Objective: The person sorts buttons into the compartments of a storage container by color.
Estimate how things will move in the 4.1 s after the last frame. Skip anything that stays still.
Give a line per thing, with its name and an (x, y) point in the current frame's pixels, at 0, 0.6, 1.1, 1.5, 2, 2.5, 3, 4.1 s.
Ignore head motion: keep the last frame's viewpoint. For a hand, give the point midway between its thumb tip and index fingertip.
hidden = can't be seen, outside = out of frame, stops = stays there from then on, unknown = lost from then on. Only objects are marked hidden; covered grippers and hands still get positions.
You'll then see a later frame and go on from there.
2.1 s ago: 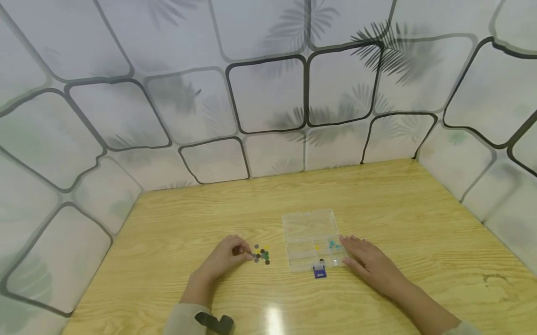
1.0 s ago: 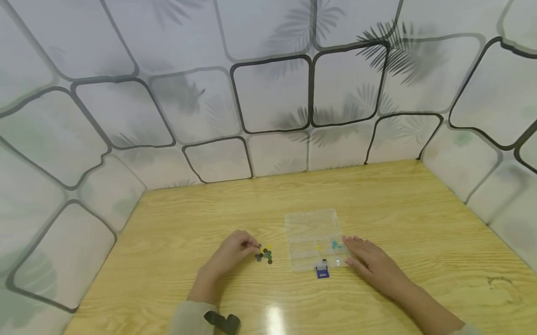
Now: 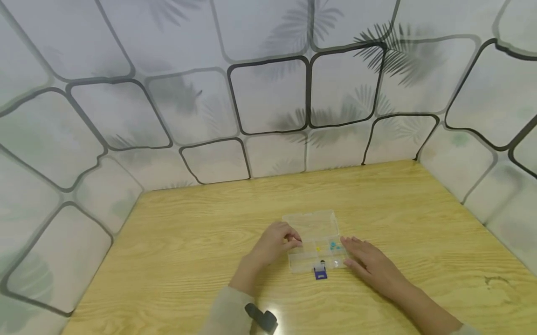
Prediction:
gray button: (255, 257) (255, 257) (255, 257) (255, 257) (255, 257) (255, 257) (254, 258) (280, 256)
left hand: (301, 243) (306, 245) (294, 244) (273, 245) (253, 250) (255, 258) (254, 259) (279, 255)

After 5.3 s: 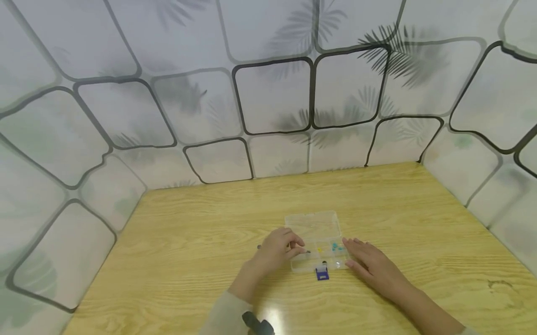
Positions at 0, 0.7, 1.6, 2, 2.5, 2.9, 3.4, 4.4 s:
gray button: (259, 247) hidden (259, 247) (260, 247) (259, 242) (273, 239) (299, 241) (303, 252)
left hand: (303, 249) (275, 246) (259, 246) (261, 248) (260, 243) (274, 241) (298, 241) (286, 243)

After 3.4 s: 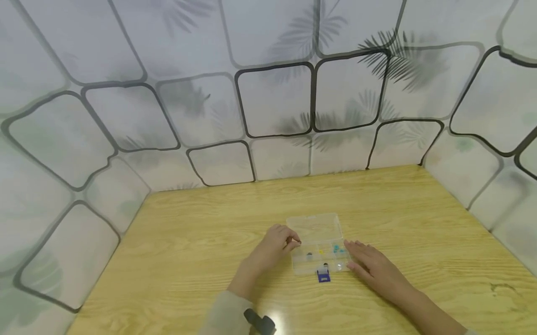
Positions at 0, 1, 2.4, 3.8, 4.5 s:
gray button: (300, 243) (305, 254) stops
gray button: hidden hidden (261, 263) (272, 252) (298, 246)
left hand: (299, 243) (287, 245) (263, 263) (272, 254) (297, 246)

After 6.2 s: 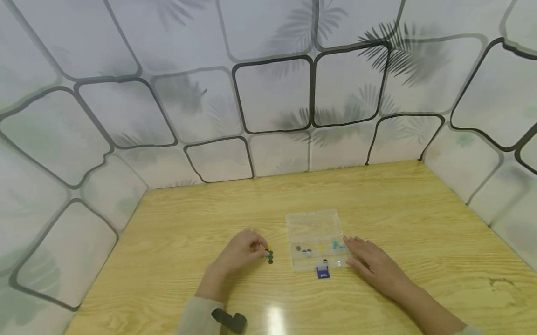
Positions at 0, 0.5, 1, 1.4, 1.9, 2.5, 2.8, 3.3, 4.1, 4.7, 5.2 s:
gray button: (267, 255) (267, 254) (268, 255) (269, 249) (283, 243) (300, 245) (300, 247) stops
left hand: (269, 251) (268, 256) (268, 257) (270, 251) (283, 244) (300, 243) (297, 243) (280, 244) (259, 248) (263, 251) (262, 251)

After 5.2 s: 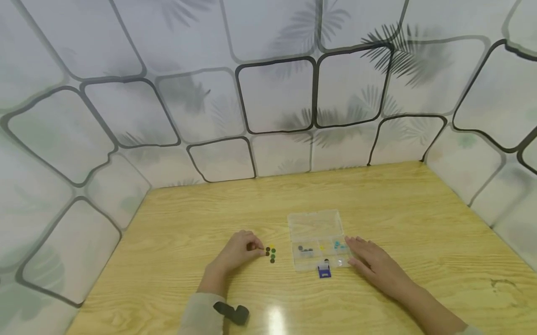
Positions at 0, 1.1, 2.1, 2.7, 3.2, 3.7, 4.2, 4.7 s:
yellow button: (264, 249) (271, 248) (303, 239) (327, 242) (323, 248) stops
left hand: (264, 251) (270, 250) (303, 241) (326, 241) (321, 238) (296, 244) (267, 247) (266, 252)

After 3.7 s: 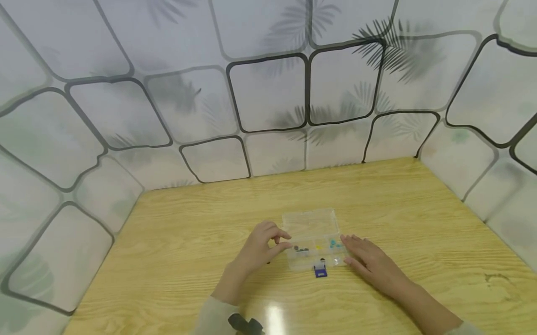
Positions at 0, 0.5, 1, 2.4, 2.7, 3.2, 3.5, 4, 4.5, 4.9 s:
black button: (262, 254) (262, 254) (262, 254) (262, 255) (265, 253) (280, 250) (294, 249) (320, 250) (322, 259) (322, 259)
left hand: (290, 244) (261, 247) (261, 252) (263, 255) (264, 254) (280, 251) (293, 251) (318, 251) stops

